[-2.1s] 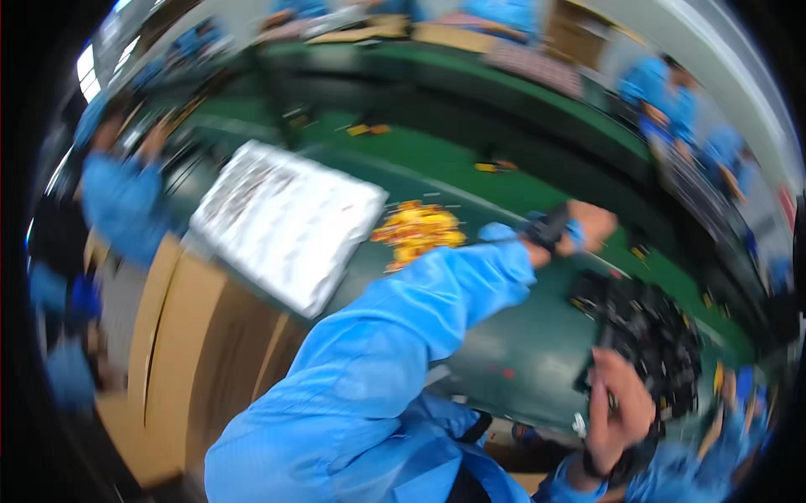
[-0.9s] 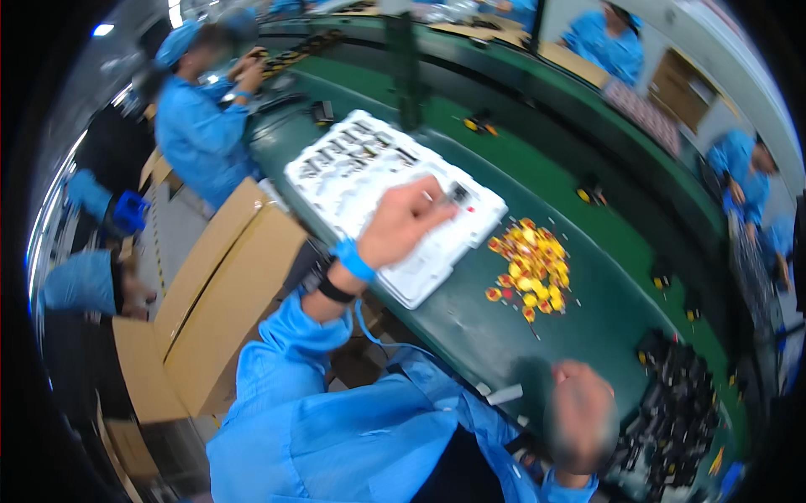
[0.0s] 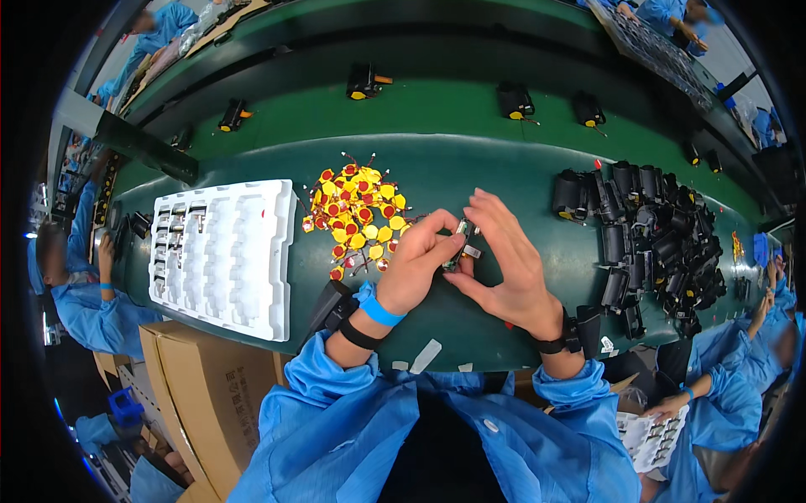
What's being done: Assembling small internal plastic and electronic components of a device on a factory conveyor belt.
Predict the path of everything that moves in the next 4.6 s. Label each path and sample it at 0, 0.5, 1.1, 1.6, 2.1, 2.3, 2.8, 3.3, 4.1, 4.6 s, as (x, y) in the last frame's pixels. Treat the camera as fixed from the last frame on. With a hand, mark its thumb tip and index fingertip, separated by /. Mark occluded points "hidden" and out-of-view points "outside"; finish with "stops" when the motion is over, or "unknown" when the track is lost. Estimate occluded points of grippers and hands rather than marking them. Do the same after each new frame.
black plastic housing with yellow disc: (515, 101) (515, 101) (515, 101) (515, 101) (492, 97) (531, 210) (507, 311) (488, 300) (484, 321) (475, 323)
small metal print head with ribbon cable: (458, 246) (475, 244) (492, 301) (541, 268) (554, 215) (599, 248) (534, 290) (511, 294) (504, 297) (500, 305)
left hand: (460, 236)/(461, 241) (467, 236)/(476, 235) (504, 313)/(503, 294) (512, 255)/(484, 220) (495, 127)/(477, 78) (497, 231)/(513, 156) (465, 311)/(504, 245) (487, 330)/(480, 239) (491, 311)/(492, 278) (481, 312)/(483, 287)
right hand: (459, 270)/(469, 210) (471, 277)/(490, 211) (502, 339)/(495, 290) (528, 309)/(564, 234) (544, 239)/(573, 182) (578, 289)/(633, 204) (524, 328)/(555, 252) (497, 338)/(500, 269) (506, 308)/(506, 302) (499, 316)/(506, 296)

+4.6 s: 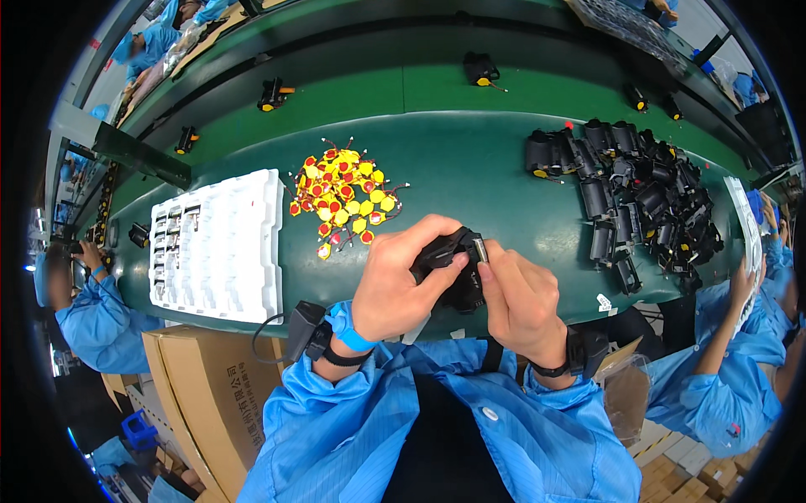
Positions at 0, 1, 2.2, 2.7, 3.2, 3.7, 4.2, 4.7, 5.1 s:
black plastic housing with yellow disc: (453, 267) (410, 245) (326, 83) stops
small metal print head with ribbon cable: (480, 251) (429, 234) hidden hidden hidden hidden hidden hidden hidden
small metal print head with ribbon cable: hidden hidden hidden hidden (155, 243) (374, 272) (453, 243) (530, 214) (476, 255)
left hand: (462, 261)/(460, 236) (409, 205)/(425, 189) (184, 251)/(185, 236) (182, 253)/(183, 235) (155, 244)/(152, 238) (391, 289)/(382, 285) (477, 266)/(466, 263) (473, 232)/(461, 211) (456, 234)/(455, 239)
right hand: (482, 265)/(484, 241) (458, 243)/(470, 255) (395, 153)/(405, 155) (440, 261)/(444, 264) (439, 281)/(441, 280) (387, 321)/(352, 271) (484, 293)/(471, 249) (498, 235)/(550, 184) (485, 306)/(512, 239)

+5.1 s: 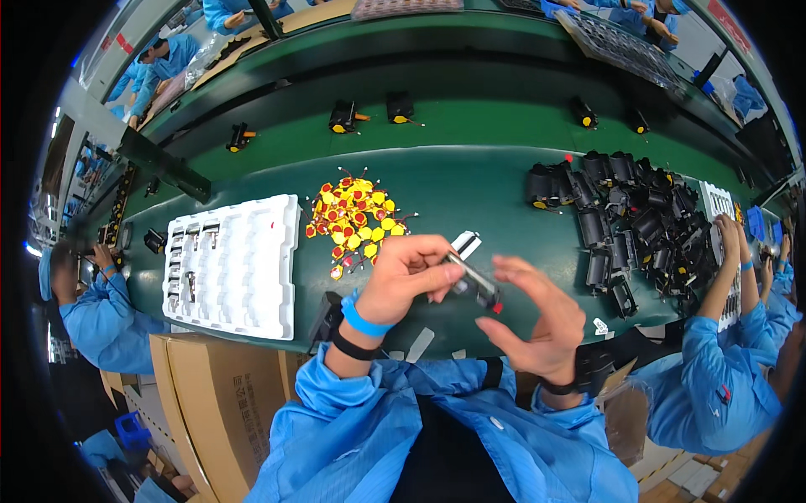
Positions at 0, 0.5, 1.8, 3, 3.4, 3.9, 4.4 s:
black plastic housing with yellow disc: (401, 108) (401, 108) (496, 259) (471, 262) (485, 281) (484, 293) (479, 317)
small metal print head with ribbon cable: (474, 280) (498, 292) (539, 270) (498, 269) (507, 276) (508, 284) (505, 308)
left hand: (456, 262)/(454, 266) (499, 269)/(507, 267) (466, 294)/(501, 219) (473, 299)/(474, 233) (472, 313)/(486, 243) (478, 297)/(490, 259) (472, 318)/(488, 285)
right hand: (480, 327)/(505, 266) (491, 333)/(495, 248) (508, 322)/(560, 245) (474, 327)/(490, 245) (509, 288)/(528, 249) (500, 295)/(515, 307) (490, 320)/(512, 330)

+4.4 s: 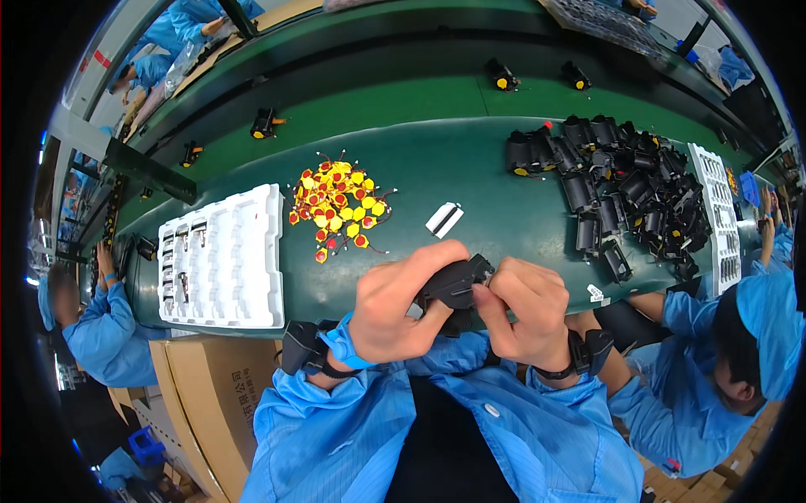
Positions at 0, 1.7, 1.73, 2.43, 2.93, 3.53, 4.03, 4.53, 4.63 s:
black plastic housing with yellow disc: (456, 284) (202, 152) stops
white label strip: (445, 220) (443, 218) (440, 220) (508, 336) (517, 381) (496, 338) (464, 330) (418, 316) hidden
left hand: (451, 287)/(463, 250) (373, 310)/(371, 299) (383, 307)/(382, 298) (476, 313)/(472, 310) (489, 367)/(489, 363) (476, 329)/(475, 327) (494, 349)/(490, 342) (414, 314)/(412, 314) (425, 324)/(422, 321)
right hand: (470, 289)/(495, 298) (446, 190)/(444, 178) (458, 218)/(450, 204) (483, 341)/(490, 322) (551, 319)/(548, 317) (519, 270)/(506, 275) (546, 280)/(543, 278) (479, 373)/(477, 371) (476, 385)/(475, 383)

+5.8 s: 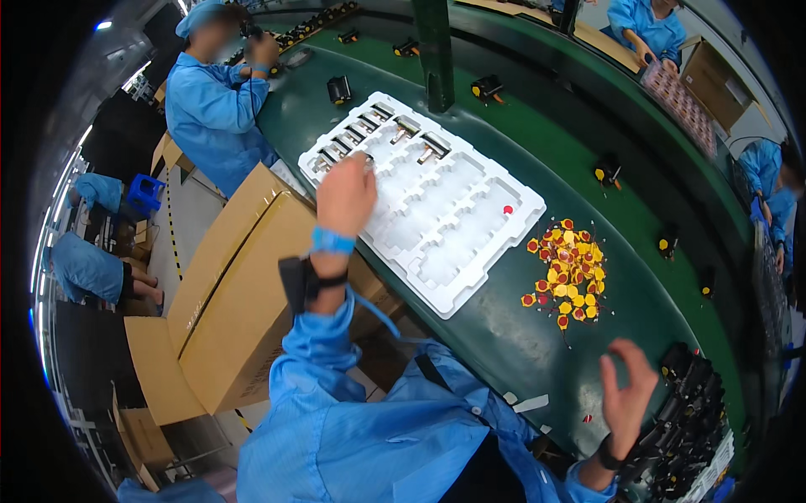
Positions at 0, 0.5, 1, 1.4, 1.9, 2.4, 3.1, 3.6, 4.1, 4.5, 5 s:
black plastic housing with yellow disc: (676, 363) (676, 363) (676, 363) (676, 363) (676, 363) (648, 385) (620, 405) (611, 407) stops
small metal print head with ribbon cable: (366, 162) (370, 149) (591, 397) (571, 442) (617, 426) (639, 444) (624, 418) (616, 417) (624, 397) (624, 400) (625, 405)
left hand: (367, 172)/(364, 171) (378, 162)/(365, 160) (586, 404)/(599, 393) (561, 447)/(578, 439) (655, 361)/(685, 326) (621, 394)/(662, 355) (590, 408)/(640, 383) (586, 411)/(629, 382) (592, 422)/(630, 380) (586, 420)/(630, 379) (605, 414)/(628, 387)
right hand: (609, 362)/(616, 350) (593, 389)/(592, 384) (590, 436)/(618, 396) (550, 466)/(590, 435) (595, 435)/(633, 413) (613, 453)/(664, 432) (603, 431)/(645, 401) (594, 433)/(638, 394) (572, 434)/(615, 397) (555, 443)/(628, 391) (616, 412)/(613, 419)

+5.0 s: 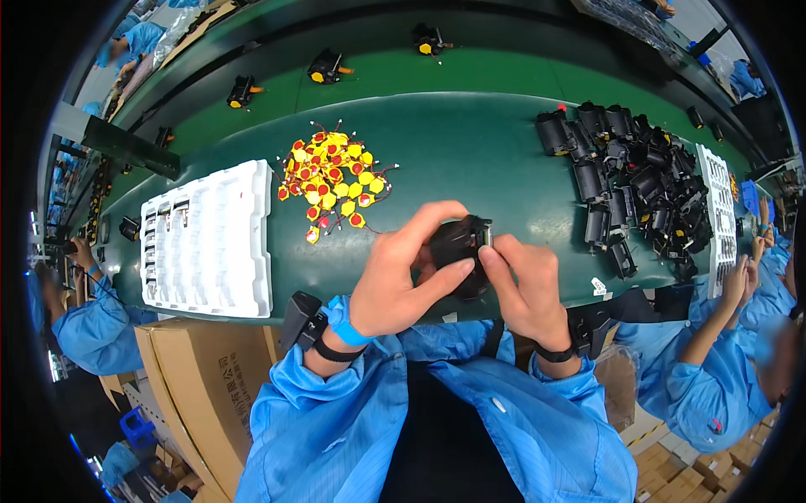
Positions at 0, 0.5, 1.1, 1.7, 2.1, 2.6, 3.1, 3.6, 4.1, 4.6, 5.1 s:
black plastic housing with yellow disc: (458, 251) (452, 263) (448, 270) (522, 63) (460, 51) stops
small metal print head with ribbon cable: (486, 236) (479, 256) (469, 262) hidden hidden hidden hidden hidden hidden hidden hidden
small metal print head with ribbon cable: (181, 210) (181, 210) (181, 210) (181, 210) (181, 210) (186, 200) (167, 202) (394, 267) (444, 297) (435, 297) hidden
left hand: (463, 268)/(463, 219) (456, 259)/(460, 224) (448, 271)/(450, 211) (241, 334)/(239, 326) (178, 219)/(173, 204) (192, 213)/(192, 202) (177, 207)/(169, 192) (393, 270)/(376, 280) (430, 289)/(435, 285) (430, 299)/(418, 297) (330, 270)/(321, 282)
right hand: (484, 252)/(493, 260) (474, 269)/(486, 277) (460, 278)/(481, 281) (518, 53)/(532, 56) (471, 72)/(485, 77) (493, 251)/(492, 251) (491, 240)/(489, 244) (400, 314)/(380, 266) (435, 320)/(433, 271) (433, 319)/(427, 293) (443, 322)/(440, 291)

